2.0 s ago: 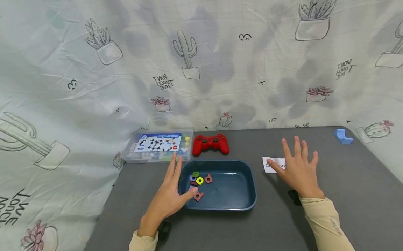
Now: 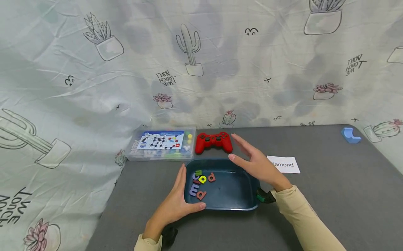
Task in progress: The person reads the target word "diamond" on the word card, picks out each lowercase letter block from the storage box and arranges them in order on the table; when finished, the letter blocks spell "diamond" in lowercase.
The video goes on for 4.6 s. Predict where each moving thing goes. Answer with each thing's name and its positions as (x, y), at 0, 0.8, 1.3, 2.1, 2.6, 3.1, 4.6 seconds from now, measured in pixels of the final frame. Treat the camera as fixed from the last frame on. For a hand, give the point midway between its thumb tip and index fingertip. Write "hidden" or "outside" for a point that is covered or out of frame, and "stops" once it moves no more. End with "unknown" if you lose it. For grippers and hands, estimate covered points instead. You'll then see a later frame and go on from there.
reddish-brown letter d block: (212, 178) (212, 178) (212, 178) (210, 180) (209, 184) (210, 179) (249, 178)
right hand: (229, 146) (202, 164) (201, 174) (208, 184) (205, 189) (205, 186) (246, 181)

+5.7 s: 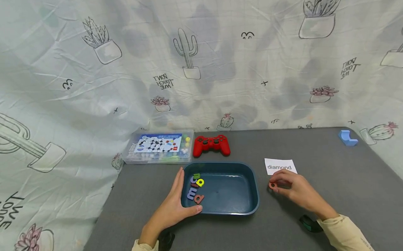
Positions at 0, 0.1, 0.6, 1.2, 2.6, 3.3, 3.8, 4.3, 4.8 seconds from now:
right hand: (269, 189) (270, 189) (271, 188) (271, 189) (265, 167) (234, 163) (214, 166) (203, 169) (193, 177)

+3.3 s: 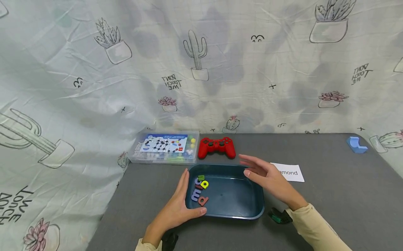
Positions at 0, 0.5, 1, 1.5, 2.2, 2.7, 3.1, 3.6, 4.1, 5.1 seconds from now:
right hand: (240, 165) (220, 167) (208, 171) (199, 179) (196, 188) (196, 191) (197, 192) (199, 192) (198, 190) (198, 180)

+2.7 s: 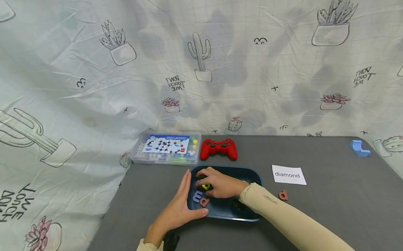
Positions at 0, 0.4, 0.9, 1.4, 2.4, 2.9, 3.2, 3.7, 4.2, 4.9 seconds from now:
dark red letter i block: (200, 189) (201, 188) (200, 187) (202, 187) (202, 182) (218, 176) (228, 176) (248, 181) (267, 184) (285, 184)
right hand: (197, 192) (199, 193) (200, 193) (200, 191) (200, 181) (215, 174) (226, 175) (245, 180) (265, 182) (284, 186)

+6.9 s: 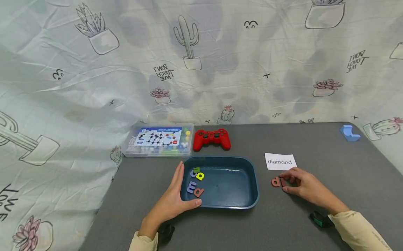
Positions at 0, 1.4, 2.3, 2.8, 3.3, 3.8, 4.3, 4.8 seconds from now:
right hand: (280, 185) (282, 179) (256, 156) (228, 156) (206, 162) (197, 172) (198, 180) (200, 188)

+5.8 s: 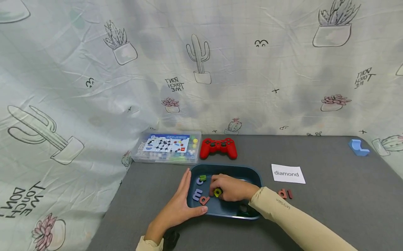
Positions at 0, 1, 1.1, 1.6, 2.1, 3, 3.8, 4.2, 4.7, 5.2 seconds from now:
yellow letter a block: (218, 192) (222, 191) (225, 190) (238, 187) (249, 185) (275, 187) (295, 191) (300, 191) stops
right hand: (213, 199) (218, 199) (220, 197) (232, 190) (246, 188) (272, 190) (293, 193) (298, 194) stops

